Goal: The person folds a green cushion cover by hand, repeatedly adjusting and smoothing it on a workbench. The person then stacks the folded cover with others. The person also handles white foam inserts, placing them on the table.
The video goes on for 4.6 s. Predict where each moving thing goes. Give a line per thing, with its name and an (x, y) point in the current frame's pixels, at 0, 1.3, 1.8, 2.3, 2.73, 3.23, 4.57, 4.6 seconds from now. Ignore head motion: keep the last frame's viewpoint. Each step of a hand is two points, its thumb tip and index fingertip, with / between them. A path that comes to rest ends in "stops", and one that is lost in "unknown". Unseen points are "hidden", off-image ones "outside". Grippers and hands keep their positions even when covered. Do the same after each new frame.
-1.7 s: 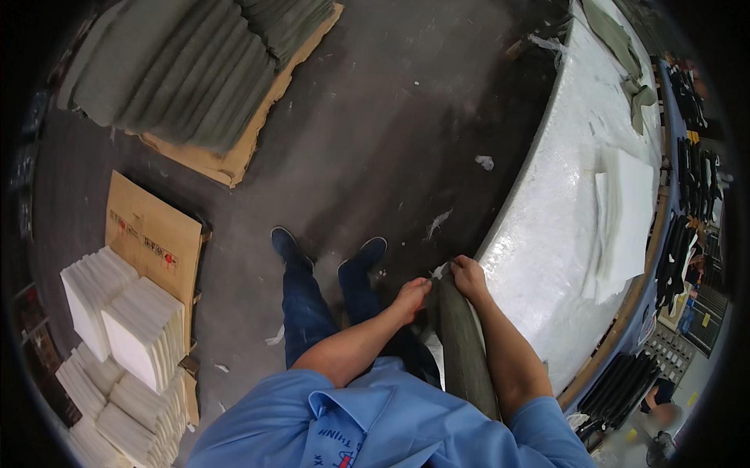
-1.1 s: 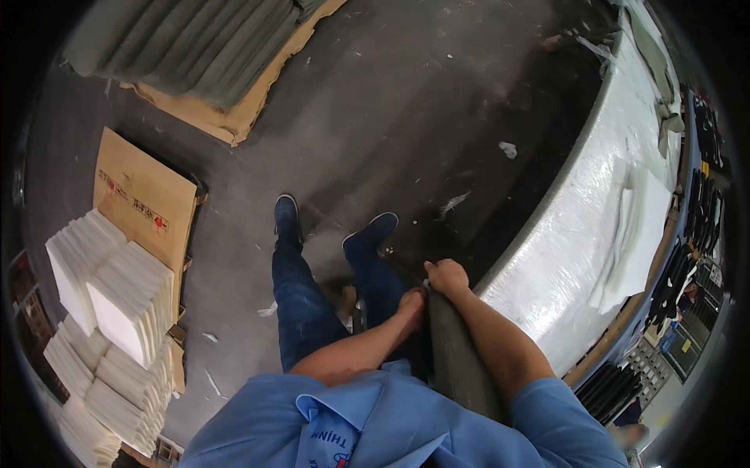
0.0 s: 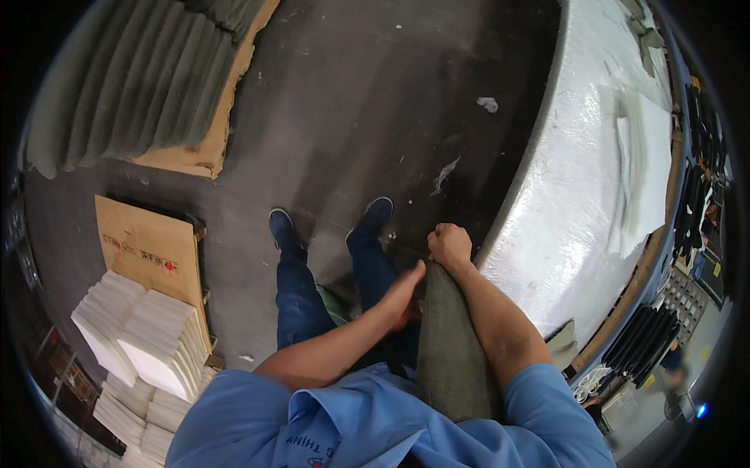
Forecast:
green fabric-covered cushion: (450, 349) (580, 355) (577, 328) (598, 338) (610, 329) (609, 331) (606, 324) (604, 325)
left hand: (423, 264)/(435, 279) (597, 370)/(618, 312) (650, 252)/(653, 204) (659, 252)/(652, 258) (680, 231)/(666, 247) (691, 228)/(674, 248) (669, 246)/(657, 264) (668, 245)/(658, 264)
right hand: (433, 233)/(436, 237) (665, 303)/(658, 289) (666, 276)/(661, 269) (678, 241)/(663, 257) (672, 228)/(651, 247) (665, 233)/(647, 251) (654, 242)/(633, 248) (654, 242)/(633, 248)

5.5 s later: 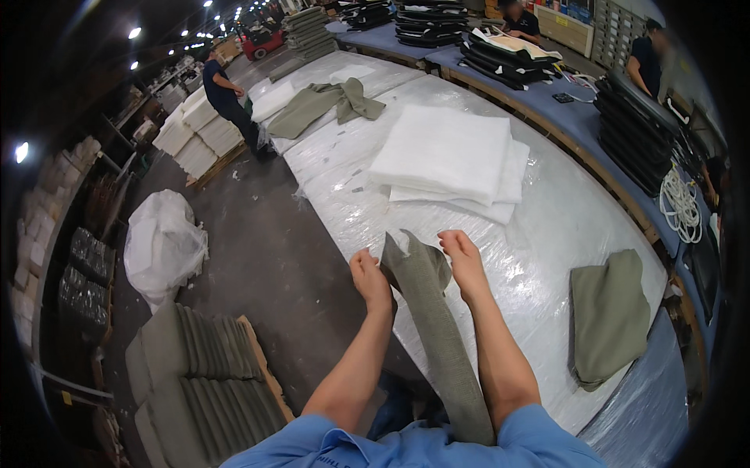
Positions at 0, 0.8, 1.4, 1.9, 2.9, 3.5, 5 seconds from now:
green fabric-covered cushion: (441, 337) (446, 340) (438, 339) (438, 346) (438, 312) (437, 307) (446, 313)
left hand: (364, 252)/(372, 251) (401, 277)/(393, 260) (388, 244)/(379, 236) (405, 247)/(408, 254) (404, 197)/(407, 200) (428, 192)/(430, 199) (421, 279)/(415, 253)
right hand: (448, 231)/(437, 236) (440, 254)/(422, 245) (417, 234)/(398, 225) (438, 244)/(427, 234) (497, 346)/(468, 288) (451, 285)/(418, 241) (471, 246)/(443, 234)

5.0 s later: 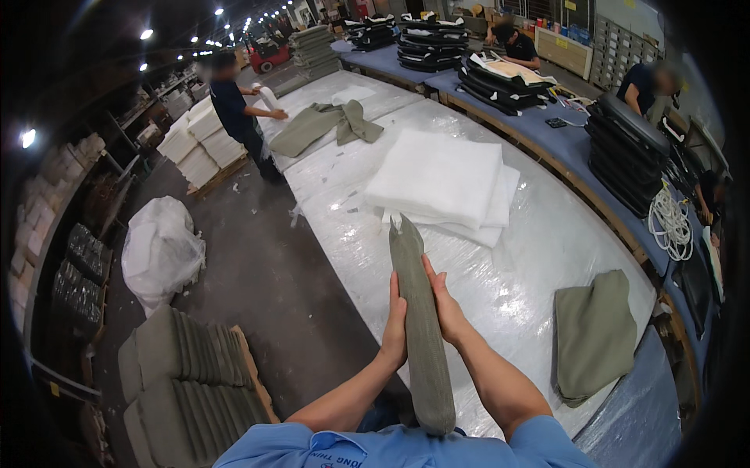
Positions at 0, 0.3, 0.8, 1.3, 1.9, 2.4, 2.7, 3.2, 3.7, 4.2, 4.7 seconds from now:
green fabric-covered cushion: (423, 328) (417, 333) (415, 335) (413, 340) (411, 342) (404, 344) (411, 349) (406, 353) (406, 364) (386, 355) (371, 343)
left hand: (400, 295)/(396, 272) (387, 264)/(393, 253) (390, 267)/(384, 252) (386, 224)/(396, 225) (391, 262)/(382, 249) (386, 266)/(382, 247) (393, 274)/(387, 254) (399, 328)/(369, 291) (389, 349)/(358, 320) (345, 270)/(331, 245) (344, 301)/(348, 281)
right hand: (446, 267)/(422, 255) (438, 243)/(416, 238) (424, 257)/(415, 246) (411, 219)/(401, 212) (418, 239)/(410, 226) (422, 259)/(411, 245) (410, 267)/(406, 246) (409, 303)/(404, 285) unknown

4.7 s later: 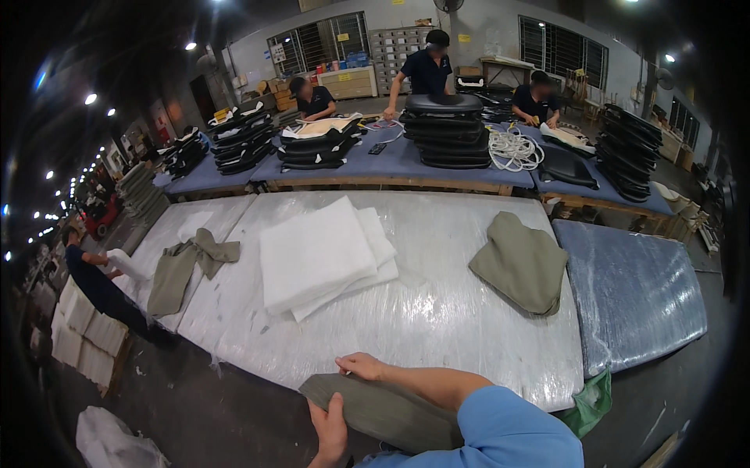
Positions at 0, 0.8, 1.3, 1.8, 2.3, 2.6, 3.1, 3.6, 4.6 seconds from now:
green fabric-covered cushion: (384, 412) (385, 401) (376, 404) (371, 406) (375, 398) (386, 397) (391, 390) (361, 388) (321, 375)
left hand: (339, 397)/(325, 381) (333, 371)/(333, 354) (330, 378)/(320, 356) (323, 376)/(317, 356) (327, 371)/(339, 373) (329, 374)/(341, 379) (320, 363)/(333, 372) (266, 360)/(276, 363) (229, 368)/(246, 365)
right hand: (335, 360)/(343, 374) (335, 350)/(347, 363) (331, 346)/(343, 366) (327, 350)/(344, 365) (334, 344)/(346, 358) (332, 350)/(344, 362) (424, 348)/(431, 352) (475, 354)/(461, 361) (437, 332)/(412, 350)

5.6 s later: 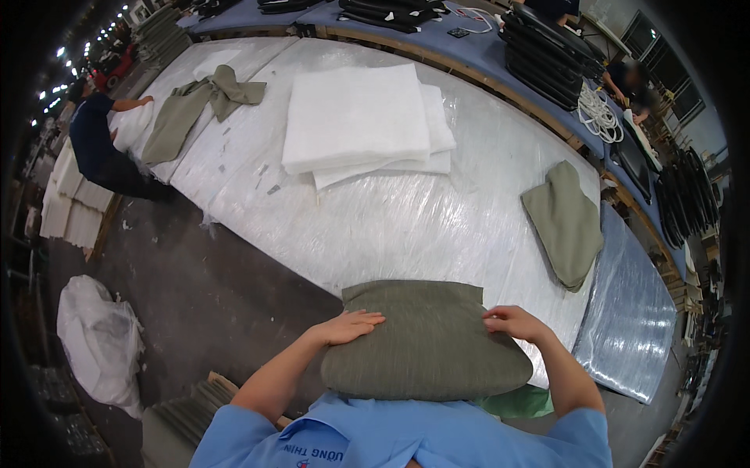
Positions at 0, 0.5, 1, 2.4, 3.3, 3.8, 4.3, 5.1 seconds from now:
green fabric-covered cushion: (422, 342) (405, 356) (408, 359) (413, 360) (411, 351) (413, 346) (414, 335) (413, 333)
left hand: (371, 325)/(380, 315) (384, 315)/(382, 300) (403, 284)/(397, 285) (385, 299)/(375, 294) (374, 287)/(371, 289) stops
right hand: (486, 317)/(482, 316) (430, 290)/(429, 281) (425, 280)/(428, 281) (453, 297)/(454, 292) (451, 282)/(450, 281) (449, 280)/(449, 278) stops

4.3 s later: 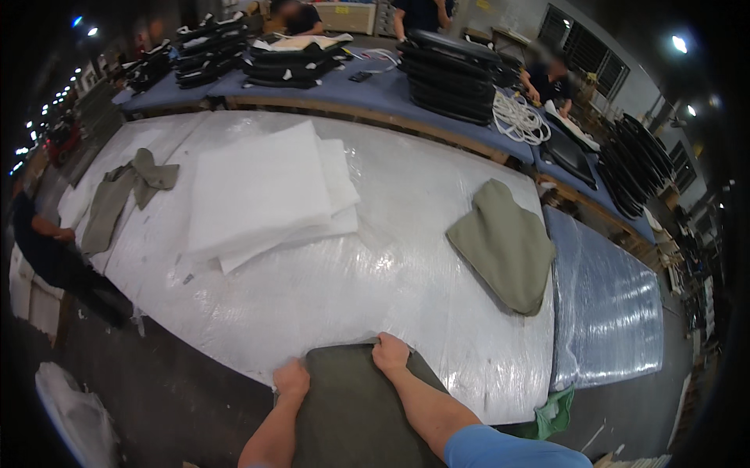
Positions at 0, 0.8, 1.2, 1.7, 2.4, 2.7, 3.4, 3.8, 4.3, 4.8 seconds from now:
green fabric-covered cushion: (357, 409) (356, 407) (353, 401) (349, 400) (359, 401) (339, 361) (332, 365) (353, 331) (365, 317) (368, 313)
left hand: (302, 366)/(297, 367) (302, 366)/(297, 367) (309, 363)/(299, 358) (302, 388)/(301, 381) (224, 423)/(237, 415) (194, 337)/(215, 345) (199, 373)/(219, 358) (232, 243)/(250, 229) (340, 292)/(341, 273) (358, 289)/(337, 265)
right hand: (378, 343)/(378, 340) (377, 344)/(377, 342) (377, 343)/(377, 340) (375, 343)/(375, 342) (457, 315)/(425, 336) (455, 279)/(414, 297) (444, 307)/(415, 315) (477, 357)/(419, 345) (422, 314)/(393, 286) (413, 273)/(382, 258)

